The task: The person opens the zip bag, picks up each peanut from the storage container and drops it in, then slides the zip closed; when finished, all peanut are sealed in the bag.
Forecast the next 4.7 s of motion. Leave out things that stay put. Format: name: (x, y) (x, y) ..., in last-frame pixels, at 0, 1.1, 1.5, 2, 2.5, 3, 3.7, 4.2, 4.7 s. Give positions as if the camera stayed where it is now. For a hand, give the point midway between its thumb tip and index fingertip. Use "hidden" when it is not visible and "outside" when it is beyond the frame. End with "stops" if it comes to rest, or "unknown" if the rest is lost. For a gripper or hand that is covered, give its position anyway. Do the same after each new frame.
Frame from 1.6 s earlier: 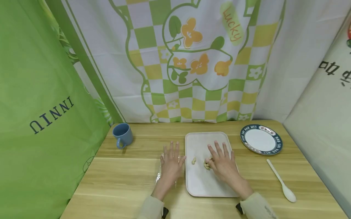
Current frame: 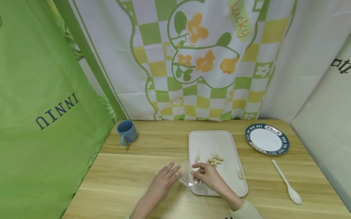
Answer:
clear zip bag: (186, 175) (181, 189) (182, 189) (180, 186) (177, 183) (175, 182) (177, 184) (178, 183) (179, 180)
left hand: (180, 177) (186, 182) (185, 182) (181, 183) (171, 188) (177, 185) (185, 179) (185, 178) (187, 177)
right hand: (193, 169) (185, 187) (184, 188) (182, 185) (189, 179) (181, 181) (182, 180) (185, 177) (184, 175)

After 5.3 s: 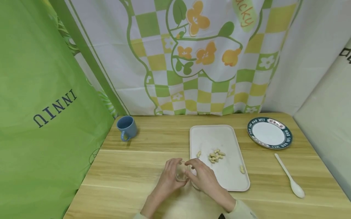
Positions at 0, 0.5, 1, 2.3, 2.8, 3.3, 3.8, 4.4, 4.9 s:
clear zip bag: (182, 172) (179, 166) (179, 166) (181, 163) (181, 162) stops
peanut in shell: (242, 169) hidden hidden (202, 154) (187, 156) hidden hidden hidden hidden
left hand: (187, 169) (185, 164) (185, 163) (186, 159) (188, 158) stops
right hand: (188, 166) (239, 165) (241, 170) (205, 153) (190, 156) (189, 156) (217, 143) (224, 153) (225, 151)

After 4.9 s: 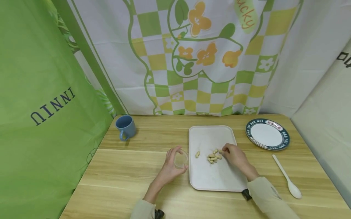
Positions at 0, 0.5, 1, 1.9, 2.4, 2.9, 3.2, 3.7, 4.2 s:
peanut in shell: (221, 151) (209, 145) (194, 150) hidden hidden hidden hidden hidden hidden
peanut in shell: (216, 151) (216, 151) (216, 151) (216, 151) (216, 151) (215, 151) (216, 150) (211, 150) (205, 149)
right hand: (223, 151) (213, 144) (198, 149) (190, 153) (217, 142) (217, 148) (218, 148) (213, 145) (208, 146)

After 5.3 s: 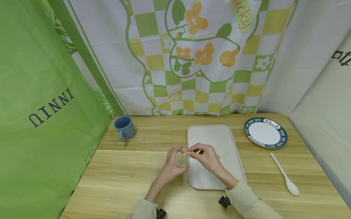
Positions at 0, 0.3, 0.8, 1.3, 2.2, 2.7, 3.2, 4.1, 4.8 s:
peanut in shell: (217, 156) (217, 156) (217, 156) (217, 156) (215, 148) (197, 147) (187, 152) hidden hidden
right hand: (190, 151) (188, 154) (205, 144) (220, 154) (219, 146) (201, 147) (191, 152) (192, 150) (215, 153)

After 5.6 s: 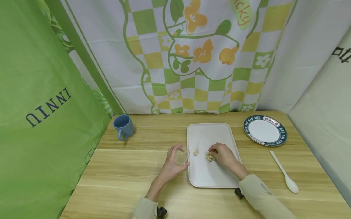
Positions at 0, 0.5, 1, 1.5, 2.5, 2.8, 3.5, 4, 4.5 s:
peanut in shell: (210, 153) (213, 151) (200, 149) (191, 150) hidden hidden hidden hidden hidden
peanut in shell: hidden hidden hidden hidden hidden (214, 157) (214, 156) (214, 151) (202, 147)
right hand: (212, 152) (215, 144) (203, 144) (195, 147) (203, 143) (218, 151) (218, 156) (218, 151) (206, 145)

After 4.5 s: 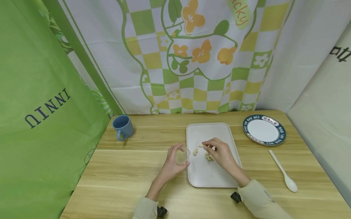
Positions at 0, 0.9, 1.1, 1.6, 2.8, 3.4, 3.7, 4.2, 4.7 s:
peanut in shell: (201, 147) (186, 153) hidden hidden hidden hidden hidden hidden hidden
peanut in shell: (211, 157) (211, 157) (211, 157) (211, 157) (212, 154) (205, 147) (196, 146) (185, 152) hidden
right hand: (205, 145) (190, 152) (190, 150) (213, 149) (216, 153) (207, 146) (200, 146) (189, 154) (192, 149)

